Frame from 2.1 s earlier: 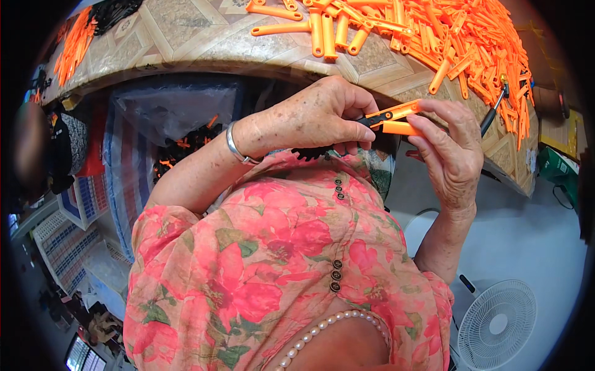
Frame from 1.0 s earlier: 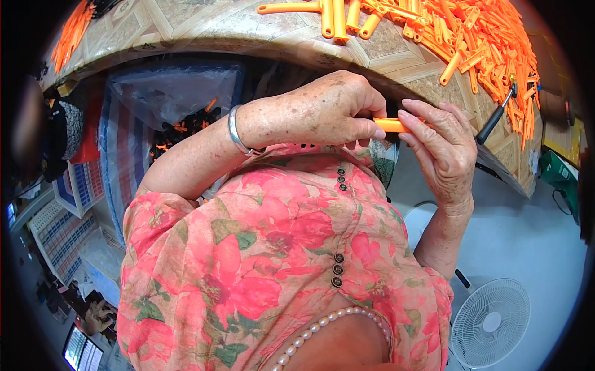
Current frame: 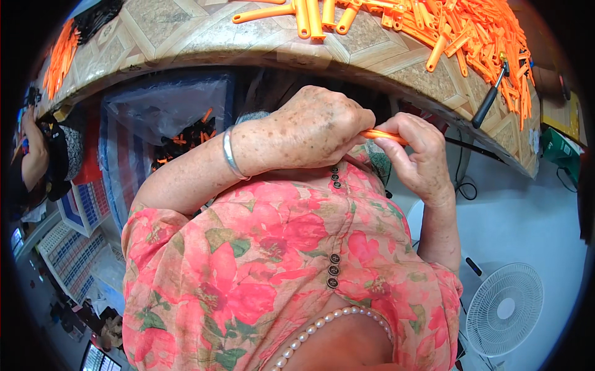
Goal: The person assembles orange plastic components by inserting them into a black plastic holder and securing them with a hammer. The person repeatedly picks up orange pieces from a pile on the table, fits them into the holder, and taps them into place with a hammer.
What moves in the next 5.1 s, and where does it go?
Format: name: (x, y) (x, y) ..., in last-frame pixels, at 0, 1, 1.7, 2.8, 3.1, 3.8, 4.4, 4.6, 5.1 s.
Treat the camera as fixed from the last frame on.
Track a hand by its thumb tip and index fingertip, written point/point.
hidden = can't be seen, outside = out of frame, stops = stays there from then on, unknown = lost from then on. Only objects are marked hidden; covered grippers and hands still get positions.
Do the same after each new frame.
black plastic pasta spoon head: hidden (340, 123) (348, 122) (322, 117) (226, 139) hidden hidden hidden hidden
orange plastic handle half: (385, 134) (382, 61) (378, 45) (365, 41) (237, 55) hidden hidden hidden hidden
orange plastic handle half: (383, 137) (380, 59) (377, 45) (363, 41) (235, 56) hidden hidden hidden hidden
small hammer with black grip: (491, 96) (504, 90) (415, 103) (506, 118) (513, 94) (506, 93) (506, 90) (504, 95) (504, 95)
black plastic pasta spoon head: hidden hidden hidden hidden hidden outside outside outside (366, 10)
left hand: (356, 137)/(359, 126) (365, 91)/(378, 89) (368, 82)/(379, 87) (339, 65)/(371, 71) (223, 103)/(254, 90) outside outside outside (379, 36)/(380, 31)
right hand: (379, 139)/(388, 135) (491, 98)/(505, 87) (425, 133)/(429, 106) (495, 121)/(513, 108) (504, 102)/(519, 93) (494, 98)/(505, 89) (491, 96)/(500, 84) (462, 77)/(469, 65) (435, 64)/(445, 52)

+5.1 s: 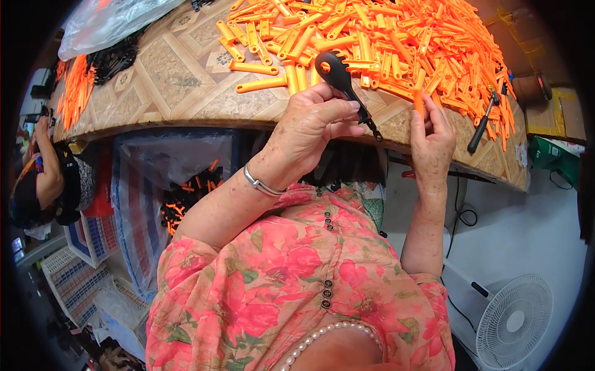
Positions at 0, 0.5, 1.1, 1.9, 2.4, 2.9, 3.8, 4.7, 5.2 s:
black plastic pasta spoon head: (342, 82) (357, 99) (364, 147) (364, 163) (358, 166) (354, 169) (359, 178) hidden hidden
orange plastic handle piece: (418, 102) (411, 128) (399, 149) (390, 164) (383, 169) (377, 171) (376, 180) (387, 221) (377, 208)
left hand: (355, 102)/(357, 95) (361, 105)/(377, 92) (362, 152)/(368, 144) (364, 167)/(364, 163) (363, 173)/(363, 163) (361, 180)/(356, 164) (362, 192)/(353, 174) (371, 222)/(366, 212) (368, 210)/(366, 201)
right hand: (411, 111)/(420, 97) (407, 137)/(405, 136) (405, 153)/(402, 139) (393, 173)/(386, 149) (389, 175)/(380, 155) (382, 179)/(375, 158) (380, 186)/(382, 178) (382, 220)/(394, 220) (376, 214)/(390, 207)

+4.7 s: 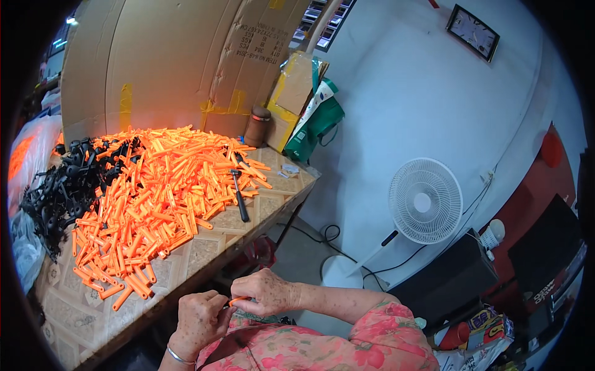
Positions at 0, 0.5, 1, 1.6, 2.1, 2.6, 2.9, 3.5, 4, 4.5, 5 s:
small hammer with black grip: (239, 196) (239, 196) (239, 196) (239, 196) (243, 192) (249, 185) (229, 232) (212, 269) (229, 258) (219, 277) (216, 264)
black plastic pasta spoon head: hidden hidden (195, 301) (199, 308) (205, 308) stops
orange plastic handle piece: (235, 301) (219, 301) (197, 276) (183, 269) (181, 268) (178, 268) stops
left hand: (233, 311)/(222, 310) (220, 307)/(212, 304) (196, 300)/(200, 287) (192, 290)/(195, 282) stops
right hand: (237, 304)/(243, 298) (225, 305)/(227, 295) (199, 281)/(191, 275) (193, 270)/(181, 263) (249, 199)/(253, 187) (252, 195)/(249, 185) (243, 248)/(236, 235) (237, 274)/(216, 266) (247, 276)/(227, 264) (241, 284)/(220, 274) (241, 277)/(220, 266)

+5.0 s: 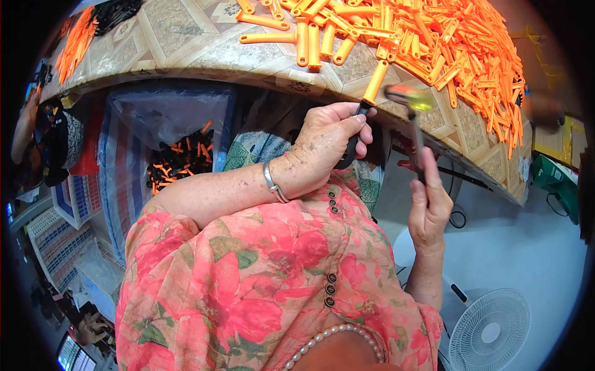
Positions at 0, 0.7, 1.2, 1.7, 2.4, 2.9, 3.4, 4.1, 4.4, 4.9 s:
small hammer with black grip: (418, 139) (403, 141) (449, 133) (474, 118) (472, 123) (477, 119) (408, 130) (398, 130) (397, 129) (396, 122)
black plastic pasta spoon head: (351, 149) (349, 148) (346, 145) (375, 126) (371, 139) (346, 112) (326, 138) (333, 135) stops
orange plastic handle piece: (376, 82) (374, 79) (373, 80) (417, 111) (387, 142) (387, 95) (373, 85) (366, 71) stops
left hand: (364, 117)/(375, 116) (364, 116)/(374, 115) (361, 115)/(372, 114) (375, 130)/(389, 129) (368, 152)/(362, 136) (355, 115)/(351, 113) (350, 104)/(354, 119) (353, 102)/(358, 110) stops
right hand: (414, 180)/(422, 149) (406, 179)/(412, 147) (439, 167)/(451, 139) (473, 133)/(492, 109) (386, 147)/(389, 141) (469, 118)/(483, 111) (409, 158)/(411, 122) (406, 150)/(403, 111) (404, 144)/(402, 106) (407, 144)/(400, 103)

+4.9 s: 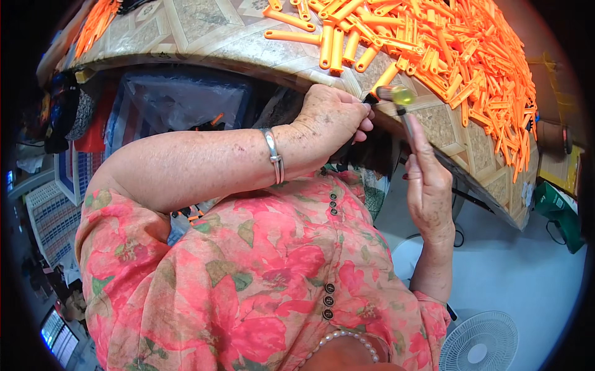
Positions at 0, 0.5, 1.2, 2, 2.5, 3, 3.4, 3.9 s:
small hammer with black grip: (410, 134) (425, 135) (438, 145) (405, 129) (506, 154) (498, 155) stops
black plastic pasta spoon head: (348, 140) (348, 142) (348, 141) (347, 138) (381, 116) (406, 148) (415, 139) (386, 122)
orange plastic handle piece: (385, 80) (386, 80) (385, 79) (388, 73) (431, 96) (460, 146) (460, 138) (429, 106)
left hand: (373, 110)/(373, 118) (373, 109)/(374, 117) (372, 108)/(372, 117) (373, 106)/(373, 116) (392, 125)/(399, 104) (409, 158)/(416, 143) (410, 149)/(439, 115) (387, 132)/(403, 109)
right hand: (418, 158)/(416, 117) (422, 157)/(427, 116) (420, 161)/(434, 120) (413, 152)/(420, 112) (498, 154)/(510, 143) (439, 146)/(426, 133) (448, 129)/(432, 122) (449, 123)/(439, 112)

